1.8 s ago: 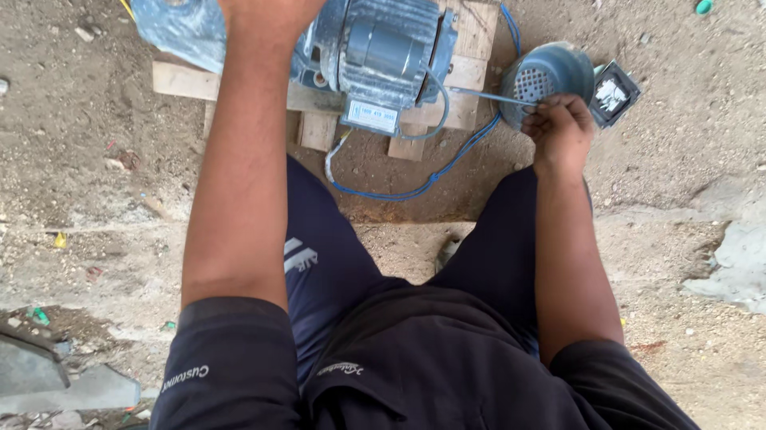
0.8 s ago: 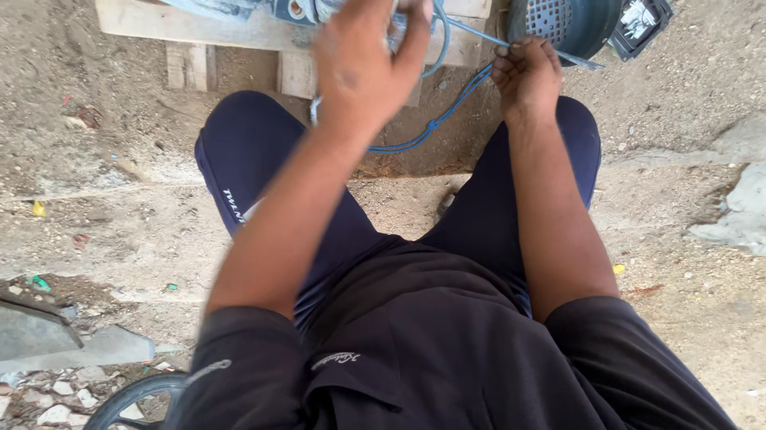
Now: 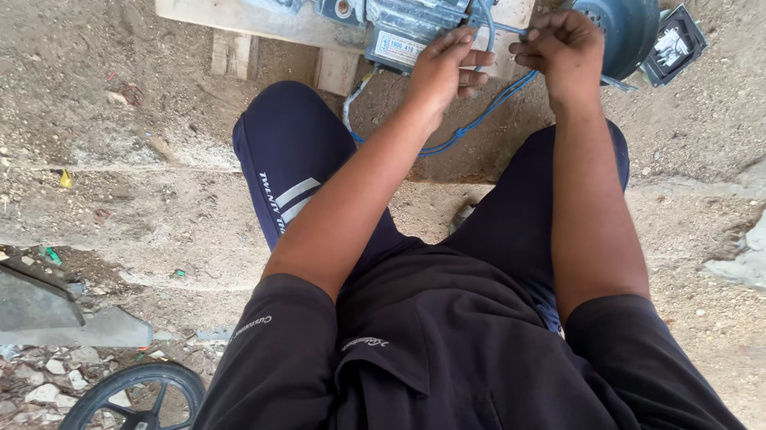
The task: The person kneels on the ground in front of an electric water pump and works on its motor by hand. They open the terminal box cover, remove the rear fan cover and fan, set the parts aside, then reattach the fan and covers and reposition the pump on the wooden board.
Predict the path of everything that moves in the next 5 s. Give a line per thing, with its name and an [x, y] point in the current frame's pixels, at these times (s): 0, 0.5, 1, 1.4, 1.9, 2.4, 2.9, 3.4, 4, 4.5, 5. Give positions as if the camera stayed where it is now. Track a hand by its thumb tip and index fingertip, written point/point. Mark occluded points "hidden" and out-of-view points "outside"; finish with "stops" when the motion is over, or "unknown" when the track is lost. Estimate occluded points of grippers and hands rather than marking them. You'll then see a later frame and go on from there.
long metal through bolt: [500, 27] [484, 23] hidden hidden hidden hidden hidden hidden hidden hidden hidden
left hand: [469, 37]/[477, 25] [375, 10]/outside [378, 20]/[378, 5] [381, 23]/outside [379, 25]/[366, 1] [378, 26]/[369, 3] [381, 29]/[373, 7] [381, 25]/[387, 24] [380, 28]/[373, 7] [410, 31]/[409, 31] [441, 44]/[445, 45]
right hand: [538, 33]/[535, 28] [507, 25]/[509, 20] [501, 34]/[507, 25] [489, 30]/[494, 28] [486, 31]/[488, 30] [489, 28]/[483, 37] [487, 35]/[484, 37] [488, 22]/[477, 45] stops

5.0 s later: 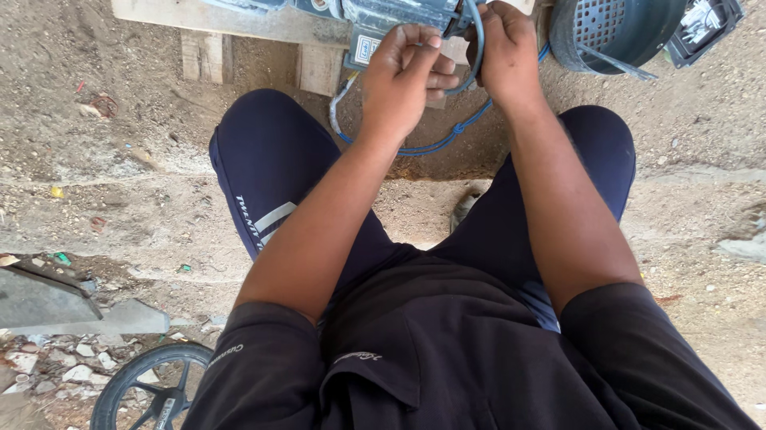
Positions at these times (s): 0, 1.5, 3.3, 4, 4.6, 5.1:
long metal through bolt: [612, 61] [612, 61] hidden hidden [512, 35] [491, 40]
left hand: [431, 41]/[436, 39] [436, 40]/[437, 37] [416, 31]/[414, 25] outside outside/[378, 16] [387, 18]/[376, 23]
right hand: [488, 9]/[473, 32] [485, 9]/[471, 27] [580, 37]/[589, 16] unknown

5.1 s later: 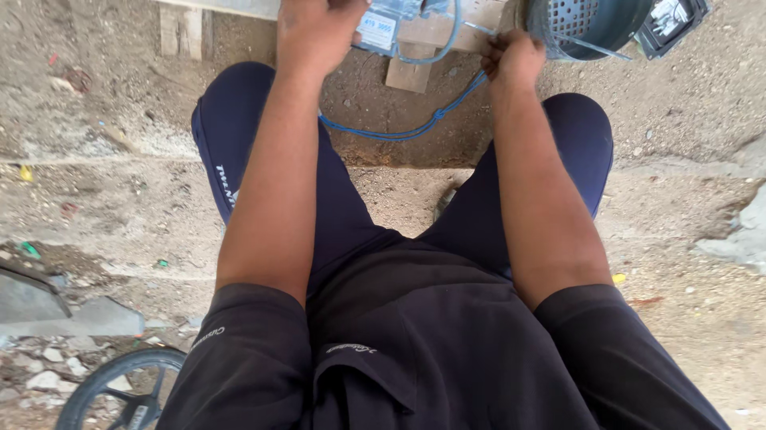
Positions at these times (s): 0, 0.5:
right hand: [509, 23]/[515, 19] [489, 27]/[492, 20]

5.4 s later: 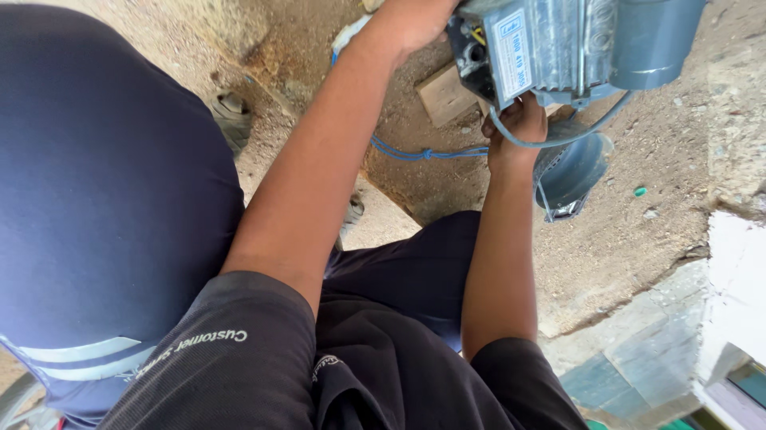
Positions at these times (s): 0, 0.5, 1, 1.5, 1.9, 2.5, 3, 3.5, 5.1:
left hand: outside outside outside outside [518, 30]/outside outside outside outside outside
right hand: [527, 91]/[511, 89] [521, 89]/[500, 85] [504, 64]/[481, 67] [469, 48]/[452, 55] [490, 58]/[471, 69] [494, 56]/[473, 55] [488, 58]/[476, 38] [479, 63]/[469, 41] [484, 66]/[459, 71]

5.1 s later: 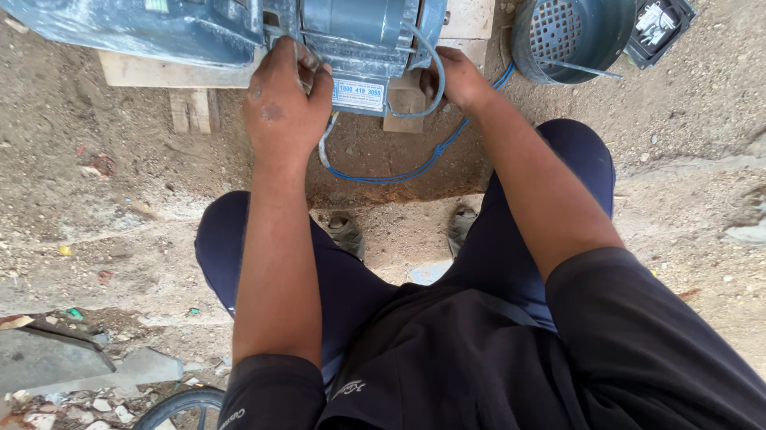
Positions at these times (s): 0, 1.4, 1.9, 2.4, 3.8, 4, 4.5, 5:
long metal through bolt: [579, 67] [579, 67] [579, 67] [579, 67] outside outside outside outside
left hand: [323, 67]/[306, 68] [317, 55]/[287, 38] [317, 56]/[285, 38] [316, 60]/[282, 43] outside outside outside outside

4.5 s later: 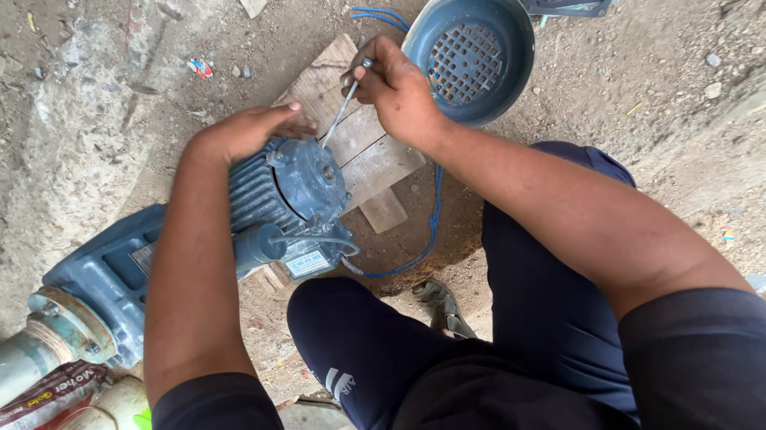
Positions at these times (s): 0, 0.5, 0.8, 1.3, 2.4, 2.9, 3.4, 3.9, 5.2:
long metal through bolt: [345, 105] [345, 106] [344, 108] [327, 129] hidden hidden hidden hidden hidden
left hand: [295, 106]/[310, 125] [303, 112]/[318, 127] [309, 116]/[319, 126] [285, 105]/[295, 116] [205, 277]/[183, 269] [208, 277]/[190, 267] [210, 278]/[191, 268] [205, 275]/[185, 266] [194, 281]/[168, 270]
right hand: [360, 69]/[361, 68] [362, 78]/[364, 77] [365, 84]/[371, 84] [363, 119]/[350, 113] [333, 118]/[328, 117] [320, 107]/[335, 115] [347, 104]/[347, 111] [358, 97]/[356, 96] [357, 78]/[362, 91]

